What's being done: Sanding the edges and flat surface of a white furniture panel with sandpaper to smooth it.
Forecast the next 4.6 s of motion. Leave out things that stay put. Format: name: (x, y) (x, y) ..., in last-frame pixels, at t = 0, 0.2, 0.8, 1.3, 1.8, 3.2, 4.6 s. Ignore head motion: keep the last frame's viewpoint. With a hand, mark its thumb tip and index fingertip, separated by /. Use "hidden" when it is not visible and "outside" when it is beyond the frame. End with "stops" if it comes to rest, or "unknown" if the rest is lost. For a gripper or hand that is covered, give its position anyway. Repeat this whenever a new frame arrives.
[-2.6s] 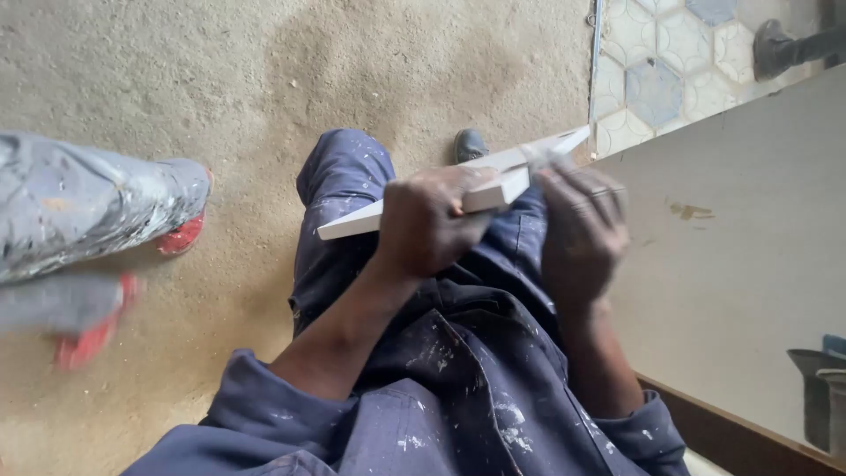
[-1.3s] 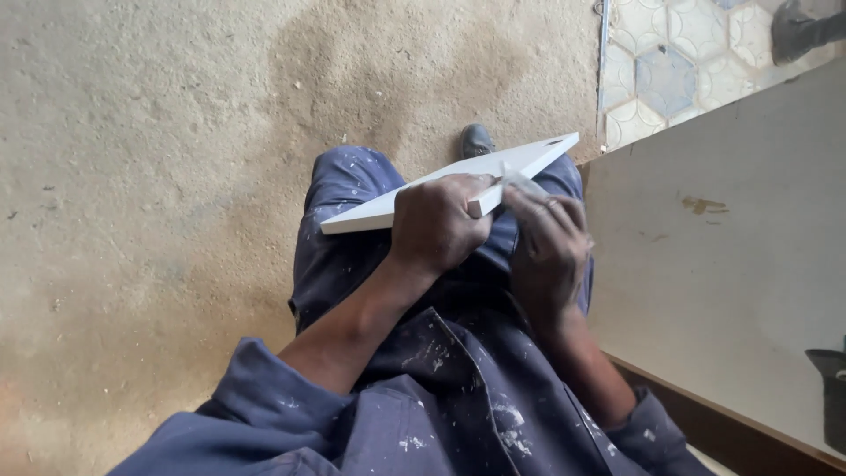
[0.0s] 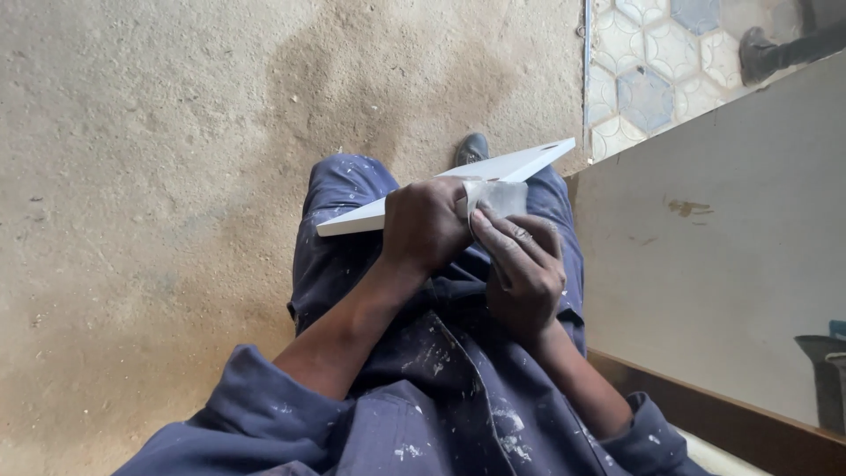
grey sandpaper sheet: (496, 201) (524, 185) (490, 202) (488, 201) (528, 187) (579, 170) (568, 154)
left hand: (484, 210)/(471, 204) (484, 208)/(481, 191) (470, 217)/(467, 207) (466, 206)/(464, 200) (472, 210)/(479, 186) (477, 224)/(487, 181) (457, 211)/(484, 168)
right hand: (478, 226)/(465, 216) (514, 196)/(493, 189) (483, 229)/(460, 219) (473, 257)/(457, 219) (519, 194)/(500, 188) (586, 171)/(583, 155) (579, 163)/(570, 159)

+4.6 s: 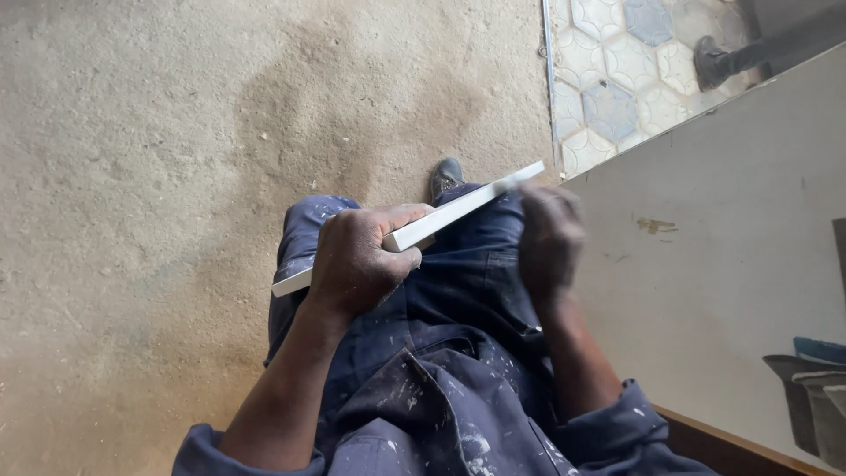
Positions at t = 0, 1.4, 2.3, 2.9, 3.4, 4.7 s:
white furniture panel: (410, 229) (396, 228) (389, 232) (385, 238) (395, 255) (386, 254)
grey sandpaper sheet: (513, 188) (475, 206) (483, 187) (530, 192) (509, 258) (461, 298)
left hand: (407, 257)/(430, 212) (428, 251)/(424, 233) (413, 260)/(413, 234) (398, 262)/(397, 227) (421, 310)/(425, 262) (399, 298)/(407, 254)
right hand: (525, 196)/(516, 192) (465, 218)/(453, 211) (478, 209)/(469, 202) (538, 198)/(526, 180) (501, 213)/(503, 222) (444, 249)/(460, 253)

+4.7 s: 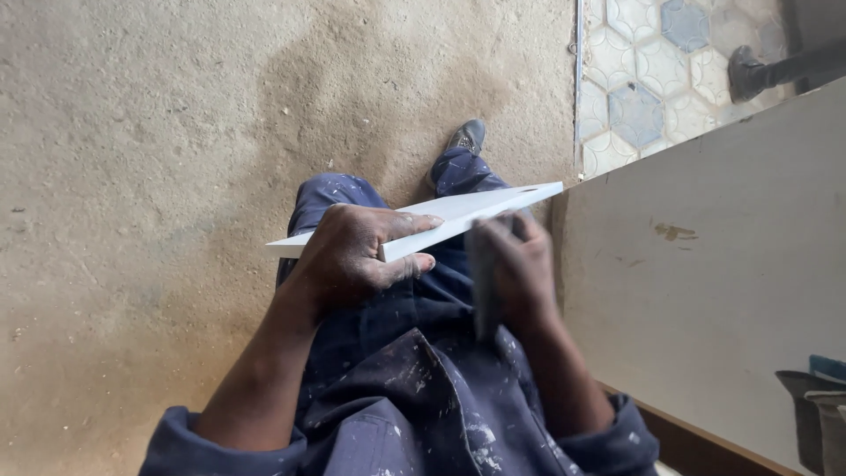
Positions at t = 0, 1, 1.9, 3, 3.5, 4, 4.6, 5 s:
white furniture panel: (416, 219) (419, 209) (412, 208) (409, 212) (410, 211) (399, 211) (405, 222) (407, 221)
grey sandpaper sheet: (482, 275) (519, 186) (517, 183) (500, 186) (489, 197) (519, 194) (526, 236) (524, 229)
left hand: (425, 264)/(437, 222) (391, 172)/(401, 178) (424, 186)/(422, 209) (423, 190)/(427, 208) (423, 190)/(421, 209) (452, 183)/(453, 203) (444, 195)/(437, 217) (441, 201)/(438, 221)
right hand: (471, 224)/(486, 230) (501, 204)/(504, 184) (505, 205)/(502, 183) (495, 205)/(485, 193) (470, 223)/(457, 204) (515, 223)/(505, 199) (530, 202)/(537, 207) (533, 198)/(541, 203)

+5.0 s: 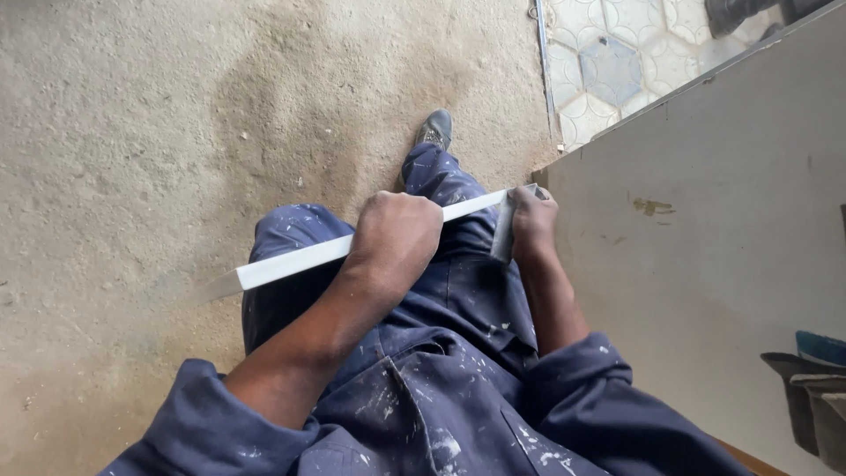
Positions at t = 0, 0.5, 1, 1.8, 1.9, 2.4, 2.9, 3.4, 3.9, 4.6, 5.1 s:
grey sandpaper sheet: (505, 225) (527, 220) (485, 246) (494, 240) (501, 234) (517, 218) (473, 258) (495, 194) (489, 195) (527, 197) (462, 212)
left hand: (406, 217)/(405, 239) (407, 224)/(406, 239) (405, 222)/(404, 237) (411, 224)/(409, 239) (412, 222)/(408, 238) (411, 222)/(412, 241) (413, 221)/(410, 238) (410, 210)/(415, 232) (448, 208)/(416, 161) (458, 189)/(420, 160) (451, 139)/(405, 124)
right hand: (510, 191)/(519, 195) (531, 188)/(540, 198) (473, 209)/(482, 209) (500, 204)/(510, 209) (509, 195)/(521, 198) (528, 189)/(541, 191) (468, 221)/(469, 220) (486, 215)/(476, 203) (486, 216)/(470, 206) (529, 207)/(520, 186) (443, 243)/(409, 230)

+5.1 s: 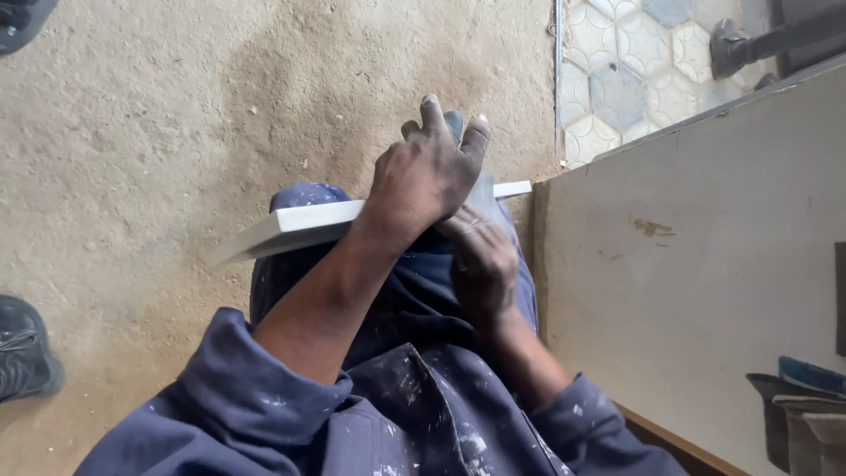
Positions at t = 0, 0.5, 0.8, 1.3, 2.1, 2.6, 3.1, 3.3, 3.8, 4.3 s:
white furniture panel: (378, 222) (367, 229) (368, 226) (363, 228) (379, 194) (440, 176) (406, 195) (404, 191) (409, 176) (417, 197)
grey sandpaper sheet: (481, 201) (521, 184) (501, 189) (471, 207) (531, 200) (614, 156) (546, 218) (539, 191) (544, 220) (570, 228)
left hand: (479, 126)/(429, 109) (478, 143)/(436, 120) (476, 139)/(440, 142) (466, 119)/(430, 128) (429, 168)/(418, 172) (396, 183)/(417, 181) (470, 213)/(475, 215) (478, 200)/(490, 202) (520, 218)/(512, 206) (516, 238)/(524, 223)
right hand: (458, 230)/(427, 213) (515, 197)/(511, 178) (491, 205)/(479, 190) (436, 237)/(414, 217) (554, 184)/(545, 175) (608, 168)/(635, 150) (540, 225)/(540, 199) (527, 225)/(529, 196) (539, 210)/(550, 192) (550, 216)/(560, 202)

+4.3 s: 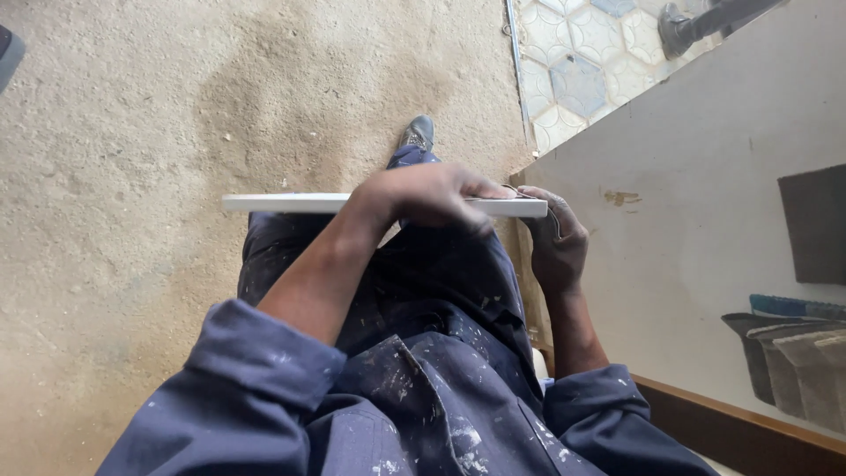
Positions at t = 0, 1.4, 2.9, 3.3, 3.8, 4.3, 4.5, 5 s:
white furniture panel: (390, 205) (409, 242) (411, 262) (425, 258) (428, 256) (421, 256) (408, 255) (409, 258)
grey sandpaper sheet: (539, 218) (499, 221) (411, 222) (391, 230) (385, 235) (370, 236) (452, 199) (474, 190)
left hand: (486, 232)/(495, 218) (335, 187)/(329, 193) (297, 160)/(322, 176) (309, 159)/(319, 157) (330, 148)/(349, 164) (322, 152)/(331, 159) stops
right hand: (519, 209)/(526, 195) (481, 243)/(468, 213) (356, 214)/(366, 207) (343, 232)/(354, 202) (352, 215)/(369, 179) (335, 216)/(348, 177) (425, 177)/(434, 166) (451, 163)/(462, 155)

